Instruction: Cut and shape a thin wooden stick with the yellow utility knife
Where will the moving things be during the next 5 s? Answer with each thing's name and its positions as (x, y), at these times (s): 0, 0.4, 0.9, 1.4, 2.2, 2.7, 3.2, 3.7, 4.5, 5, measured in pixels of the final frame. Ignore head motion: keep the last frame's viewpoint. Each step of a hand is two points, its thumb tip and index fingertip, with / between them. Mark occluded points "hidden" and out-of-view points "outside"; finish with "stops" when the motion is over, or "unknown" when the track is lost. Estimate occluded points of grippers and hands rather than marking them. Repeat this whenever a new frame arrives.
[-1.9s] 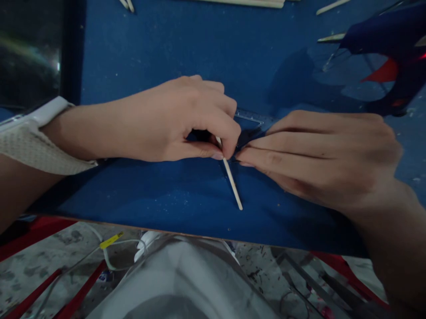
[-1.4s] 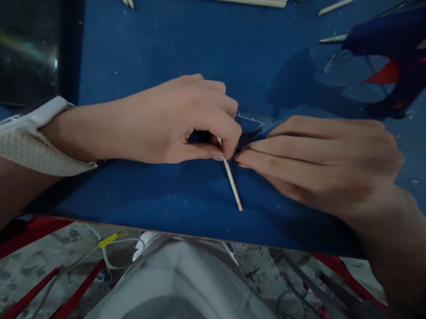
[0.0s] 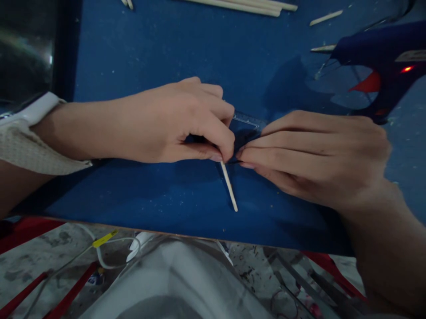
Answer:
yellow utility knife: (236, 162) (236, 162) (235, 164) (233, 162) (227, 166) (234, 164) (234, 164) (234, 165) (237, 164) (238, 162)
left hand: (233, 147)/(212, 164) (242, 142)/(215, 163) (236, 141)/(213, 163) (233, 148)/(210, 161) (226, 151)/(214, 162) (233, 148)/(212, 164) (232, 152)/(214, 165) (233, 144)/(219, 161) (241, 144)/(218, 163) (237, 152)/(217, 164)
right hand: (249, 151)/(237, 160) (245, 153)/(239, 158) (248, 146)/(244, 164) (238, 155)/(233, 162) (232, 159)/(232, 167) (242, 155)/(239, 160) (241, 153)/(240, 165) (240, 155)/(236, 163) (245, 152)/(240, 164) (247, 152)/(244, 162)

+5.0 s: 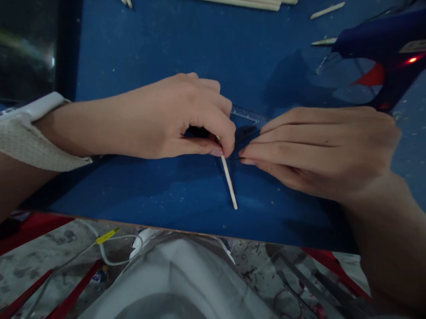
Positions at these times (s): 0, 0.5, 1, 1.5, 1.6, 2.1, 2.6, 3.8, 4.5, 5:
yellow utility knife: (238, 159) (237, 159) (238, 160) (229, 162) (229, 163) (236, 160) (235, 159) (228, 162) (233, 156) (237, 155)
left hand: (236, 148)/(218, 161) (250, 127)/(215, 160) (243, 132)/(212, 158) (227, 144)/(213, 158) (228, 142)/(213, 158) (229, 142)/(213, 158) (228, 140)/(213, 157) (239, 141)/(210, 154) (235, 140)/(209, 156) (238, 146)/(208, 155)
right hand: (247, 149)/(244, 158) (245, 149)/(238, 158) (244, 148)/(242, 162) (231, 153)/(237, 165) (236, 151)/(239, 164) (242, 149)/(241, 162) (241, 148)/(236, 161) (235, 155)/(231, 162) (248, 147)/(237, 157) (243, 151)/(235, 155)

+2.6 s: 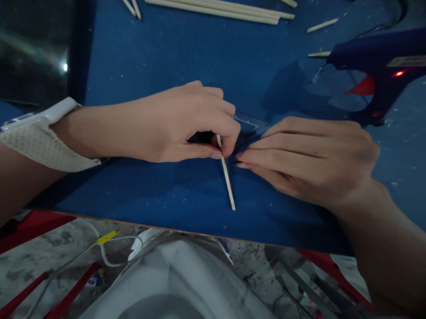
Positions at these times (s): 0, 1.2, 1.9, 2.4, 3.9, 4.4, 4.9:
left hand: (230, 143)/(214, 160) (240, 145)/(211, 157) (236, 144)/(210, 158) (239, 149)/(210, 158) (239, 146)/(204, 160) (238, 146)/(206, 158) (245, 150)/(207, 159)
right hand: (242, 152)/(237, 163) (236, 158)/(232, 165) (248, 150)/(238, 160) (243, 154)/(236, 158) (248, 151)/(241, 159) stops

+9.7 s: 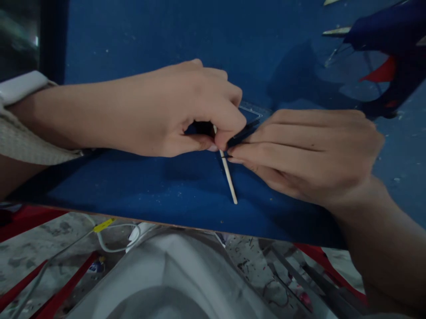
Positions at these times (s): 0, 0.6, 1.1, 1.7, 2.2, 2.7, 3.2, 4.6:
yellow utility knife: (228, 156) (241, 153) (235, 155) (232, 156) (246, 148) (235, 154) (233, 155) (230, 160)
left hand: (228, 127)/(206, 152) (238, 127)/(214, 154) (232, 132)/(215, 156) (230, 131)/(217, 149) (226, 139)/(215, 155) (224, 142)/(216, 155) (241, 133)/(215, 154) (240, 120)/(214, 149)
right hand: (232, 146)/(235, 161) (252, 144)/(241, 149) (243, 152)/(236, 150) (241, 150)/(235, 156) (253, 139)/(245, 143) (240, 147)/(231, 153) (246, 144)/(232, 150) (245, 143)/(225, 153)

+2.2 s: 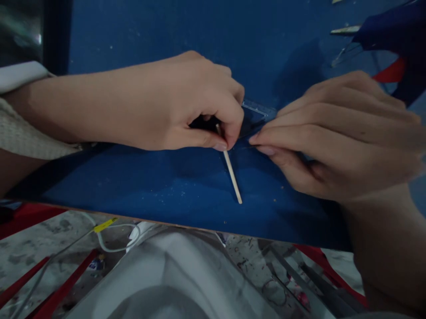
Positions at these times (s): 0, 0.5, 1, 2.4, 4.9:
thin wooden stick: (230, 166) (229, 166) (229, 166) (229, 166) (237, 155)
yellow utility knife: (250, 146) (238, 153) (236, 153) (233, 159) hidden
left hand: (230, 137)/(218, 154) (227, 140)/(218, 154) (245, 130)/(217, 152) (245, 117)/(216, 148) (241, 126)/(225, 134)
right hand: (257, 138)/(249, 141) (243, 146)/(234, 151) (249, 142)/(235, 149) (249, 141)/(228, 151) unknown

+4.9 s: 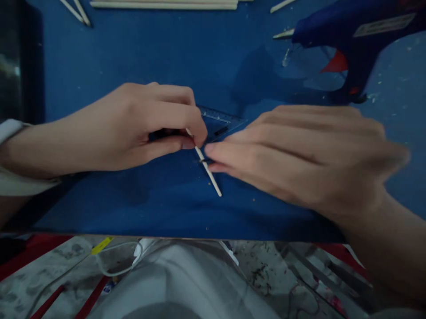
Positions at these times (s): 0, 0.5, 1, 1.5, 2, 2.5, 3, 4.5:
thin wooden stick: (204, 163) (200, 161) (201, 167) (194, 171) (195, 174) (196, 174) (197, 175) (191, 179)
yellow utility knife: hidden (256, 108) (248, 110) (229, 151) (219, 156) (216, 158) hidden (223, 158)
clear triangle ruler: (217, 122) (217, 122) (207, 93) stops
left hand: (195, 138)/(194, 145) (190, 145)/(192, 151) (190, 149)/(191, 156) (185, 145)/(194, 158) (191, 155)/(193, 163) (194, 157)/(189, 166) (195, 159)/(186, 165) (196, 156)/(181, 167)

